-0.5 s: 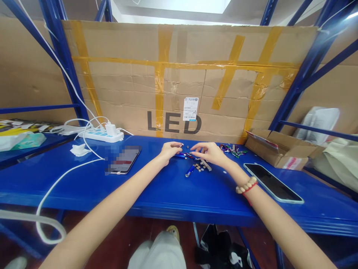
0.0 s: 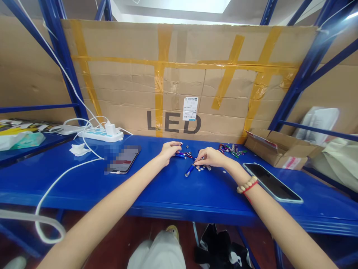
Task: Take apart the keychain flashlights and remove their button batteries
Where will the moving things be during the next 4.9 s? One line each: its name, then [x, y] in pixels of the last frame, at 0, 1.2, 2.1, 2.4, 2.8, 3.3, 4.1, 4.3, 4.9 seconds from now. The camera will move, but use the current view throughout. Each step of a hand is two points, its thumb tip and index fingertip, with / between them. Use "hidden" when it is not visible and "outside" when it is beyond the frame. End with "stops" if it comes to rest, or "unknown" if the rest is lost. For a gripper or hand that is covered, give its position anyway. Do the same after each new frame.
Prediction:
red keychain flashlight: [177, 146] [182, 149] [180, 148] [175, 145] [182, 148] [190, 154] [191, 150] stops
left hand: [182, 149]/[183, 144] [192, 154]/[191, 149] [191, 152]/[188, 148] [185, 144]/[181, 141] [189, 146]/[188, 144] [197, 149]/[200, 154] [195, 143]/[195, 154] [193, 143]/[194, 155] [192, 143]/[192, 155]
right hand: [195, 164]/[195, 164] [191, 147]/[190, 149] [194, 146]/[191, 147] [199, 156]/[199, 156] [197, 158]/[196, 159] [196, 144]/[195, 140] [196, 146]/[193, 140] [195, 148]/[192, 144] [194, 146]/[193, 147]

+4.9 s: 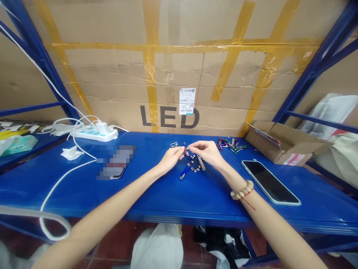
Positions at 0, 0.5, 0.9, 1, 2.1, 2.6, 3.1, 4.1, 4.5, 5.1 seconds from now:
red keychain flashlight: [185, 152] [186, 155] [189, 154] [189, 153] [180, 152] [178, 144] [183, 149] [189, 155] [203, 142] [224, 144]
left hand: [187, 146]/[187, 156] [187, 151]/[187, 161] [188, 153]/[185, 162] [188, 152]/[185, 162] [181, 137]/[178, 148] [186, 144]/[175, 147] [188, 148]/[180, 152] [190, 163]/[183, 163] [185, 152]/[183, 145] [175, 153]/[180, 151]
right hand: [189, 148]/[188, 148] [189, 153]/[190, 157] [188, 153]/[196, 164] [188, 153]/[194, 163] [187, 150]/[186, 152] [187, 151]/[183, 149] [187, 157]/[188, 163] [185, 157]/[179, 145] [204, 135]/[204, 139] [221, 144]/[221, 138]

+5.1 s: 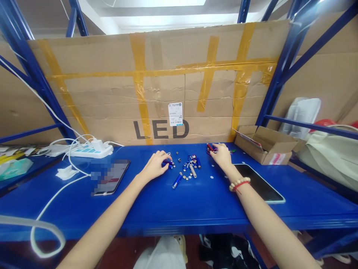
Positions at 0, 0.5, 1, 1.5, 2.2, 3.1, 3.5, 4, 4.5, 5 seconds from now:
blue keychain flashlight: [177, 181] [177, 181] [177, 181] [177, 181] [177, 181] [177, 181] [177, 181] [184, 164] [181, 165] [181, 165]
left hand: [167, 163]/[171, 161] [170, 167]/[174, 165] [177, 166]/[180, 161] [180, 165]/[180, 160] [171, 158]/[172, 154] [175, 163]/[177, 157] [172, 161]/[174, 157] [171, 158]/[170, 154] [176, 162]/[174, 159] [178, 166]/[177, 160]
right hand: [210, 151]/[210, 145] [183, 167]/[181, 166] [182, 159]/[182, 159] [179, 160]/[178, 161] [178, 168]/[174, 167] [177, 159]/[174, 161] [177, 171]/[173, 160] [180, 165]/[182, 163] [179, 167]/[180, 167] [177, 162]/[175, 162]

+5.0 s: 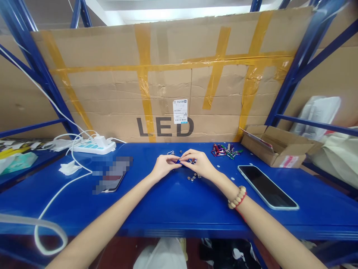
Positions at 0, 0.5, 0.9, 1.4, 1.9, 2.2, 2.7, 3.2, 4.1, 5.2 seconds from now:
blue keychain flashlight: [173, 161] [172, 159] [174, 158] [177, 160] [179, 166] [178, 165] [175, 161] [168, 157] [162, 160] [172, 160]
left hand: [182, 165]/[181, 159] [181, 160]/[181, 155] [183, 157]/[185, 156] [184, 159]/[186, 164] [186, 165]/[188, 168] [184, 164]/[186, 164] [182, 158]/[184, 163] [172, 151]/[175, 154] [167, 165]/[165, 159] [184, 159]/[172, 162]
right hand: [182, 161]/[179, 161] [184, 158]/[182, 158] [185, 157]/[186, 157] [184, 159]/[185, 157] [184, 165]/[187, 167] [182, 165]/[185, 166] [184, 158]/[182, 157] [174, 178]/[170, 172] [180, 164]/[177, 161] [183, 153]/[183, 154]

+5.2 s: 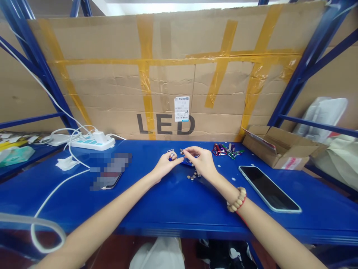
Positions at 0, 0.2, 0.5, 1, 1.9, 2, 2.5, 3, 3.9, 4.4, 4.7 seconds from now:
blue keychain flashlight: [172, 158] [174, 160] [175, 163] [178, 169] [171, 155] [167, 153] [166, 143] [167, 143] [169, 151] [172, 154] [172, 153]
silver carabiner clip: [171, 151] [171, 151] [171, 151] [171, 151] [171, 151] [171, 151] [171, 150] [179, 150] [181, 157] [179, 161] [180, 160]
left hand: [184, 157]/[172, 160] [182, 162]/[173, 164] [179, 166]/[174, 170] [177, 170]/[178, 178] [174, 157]/[171, 160] [171, 154]/[168, 156] [170, 150]/[170, 146] [178, 152]/[170, 146] [183, 150]/[173, 154] [181, 156]/[173, 157] [182, 154]/[173, 156]
right hand: [184, 151]/[183, 152] [182, 154]/[180, 155] [179, 161]/[178, 161] [180, 165]/[179, 172] [195, 144]/[196, 153] [199, 142]/[199, 150] [200, 144]/[199, 153] [191, 150]/[190, 152] [183, 156]/[183, 163] [180, 165]/[181, 170] [181, 161]/[184, 170]

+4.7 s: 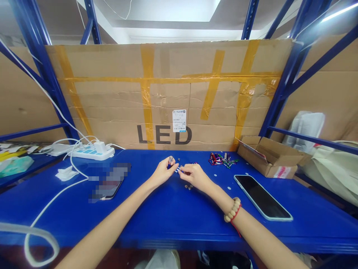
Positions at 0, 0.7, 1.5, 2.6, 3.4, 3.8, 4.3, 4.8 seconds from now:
blue keychain flashlight: [170, 163] [174, 172] [211, 152] hidden hidden hidden hidden hidden
purple keychain flashlight: [170, 168] [170, 168] [170, 168] [162, 156] [170, 163] [169, 161] [166, 163] [170, 159]
left hand: [180, 164]/[171, 166] [178, 181]/[171, 175] [172, 164]/[171, 158] [167, 153]/[164, 153] [177, 164]/[176, 161] [169, 154]/[168, 157] [164, 151]/[165, 160] [171, 155]/[171, 155]
right hand: [178, 171]/[182, 180] [180, 169]/[179, 175] [203, 150]/[202, 151] [173, 169]/[172, 169] [176, 170]/[178, 171] [178, 160]/[177, 161] [174, 160]/[172, 160] [177, 158]/[176, 157]

